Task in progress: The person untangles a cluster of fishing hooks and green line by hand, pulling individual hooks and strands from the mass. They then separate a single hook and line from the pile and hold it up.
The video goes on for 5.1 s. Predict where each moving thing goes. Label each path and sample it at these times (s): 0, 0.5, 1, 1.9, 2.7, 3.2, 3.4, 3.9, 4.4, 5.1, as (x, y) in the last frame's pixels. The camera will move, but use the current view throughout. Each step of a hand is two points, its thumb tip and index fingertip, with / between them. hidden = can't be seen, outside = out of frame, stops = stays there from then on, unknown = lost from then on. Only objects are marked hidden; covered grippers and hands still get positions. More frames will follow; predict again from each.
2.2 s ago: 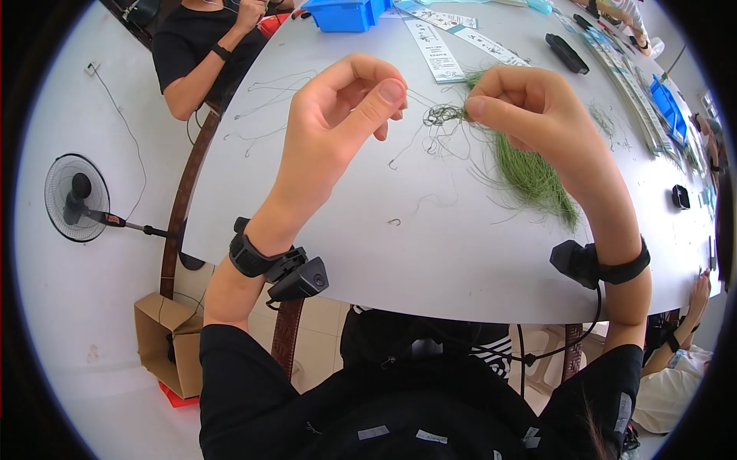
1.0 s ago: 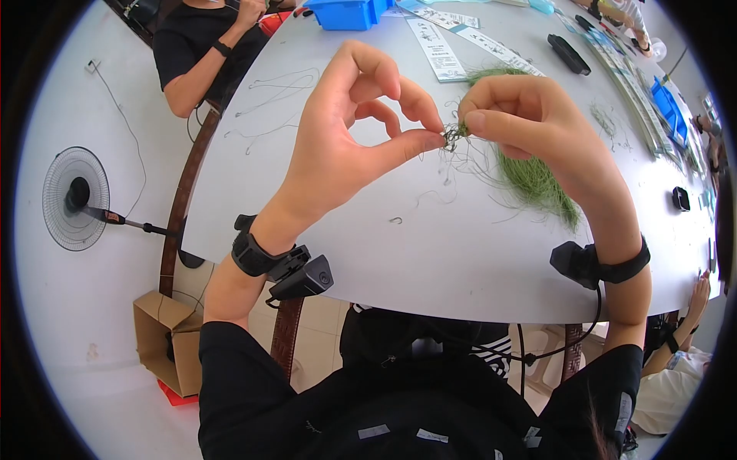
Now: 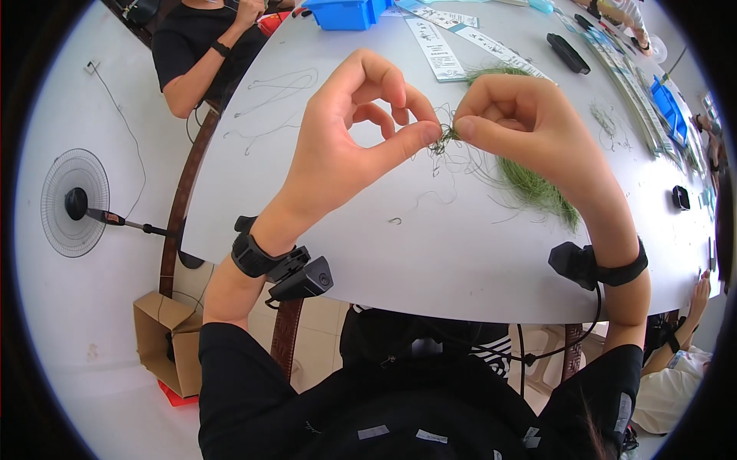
left hand: (432, 134)/(397, 106) (437, 132)/(393, 116) (438, 142)/(396, 122) (425, 124)/(425, 115) (423, 126)/(422, 118) (424, 129)/(426, 117) (424, 129)/(429, 116) (422, 125)/(422, 114) (425, 123)/(425, 114) (425, 127)/(413, 129)
right hand: (466, 131)/(468, 134) (452, 130)/(457, 137) (454, 121)/(456, 138) (449, 122)/(452, 136) (446, 125)/(448, 128) (445, 125)/(451, 134) (447, 124)/(450, 136) (450, 125)/(452, 134) (450, 127)/(453, 133) (447, 125)/(448, 125)

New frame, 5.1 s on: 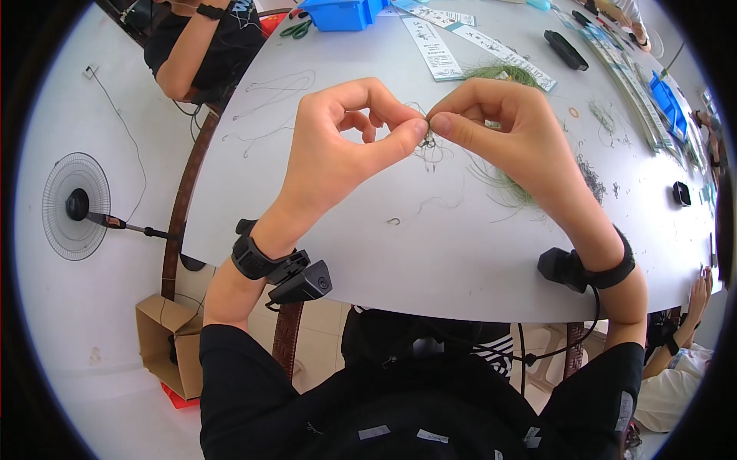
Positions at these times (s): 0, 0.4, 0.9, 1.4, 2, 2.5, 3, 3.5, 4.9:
tangled cluster of fishing hooks and green line: (427, 136) (430, 136) (431, 135) (443, 104) (462, 93) (437, 142) (429, 121) (425, 112) (432, 122)
left hand: (419, 127)/(407, 129) (415, 126)/(408, 125) (420, 125)/(416, 123) (404, 98)/(398, 99) (414, 125)/(415, 129) (445, 140)/(437, 130) (425, 114)/(425, 119) (413, 102)/(417, 109) (429, 122)/(424, 116)
right hand: (441, 124)/(443, 124) (444, 126)/(445, 129) (443, 122)/(441, 133) (468, 90)/(464, 101) (481, 78)/(477, 86) (453, 121)/(457, 121) (489, 75)/(474, 36) (475, 97)/(472, 85) (449, 120)/(444, 129)

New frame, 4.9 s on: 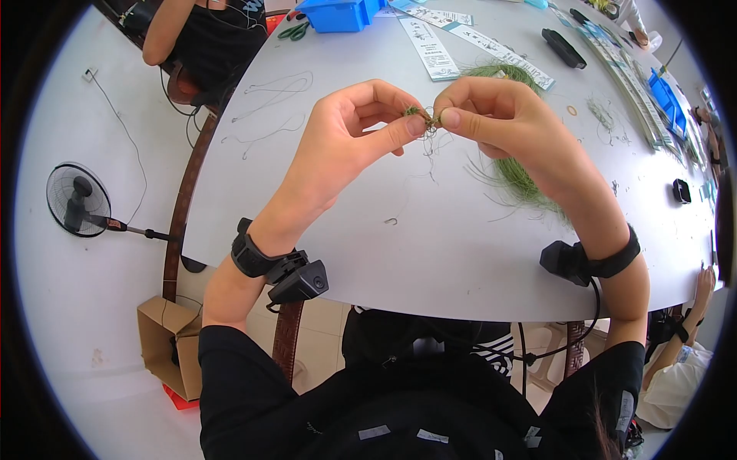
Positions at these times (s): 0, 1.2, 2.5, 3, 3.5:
tangled cluster of fishing hooks and green line: (427, 122) (423, 125) (407, 120) (423, 129) (432, 135)
left hand: (424, 122)/(419, 116) (422, 123)/(415, 113) (392, 118)/(390, 122) (398, 102)/(415, 96) (412, 113)/(413, 98)

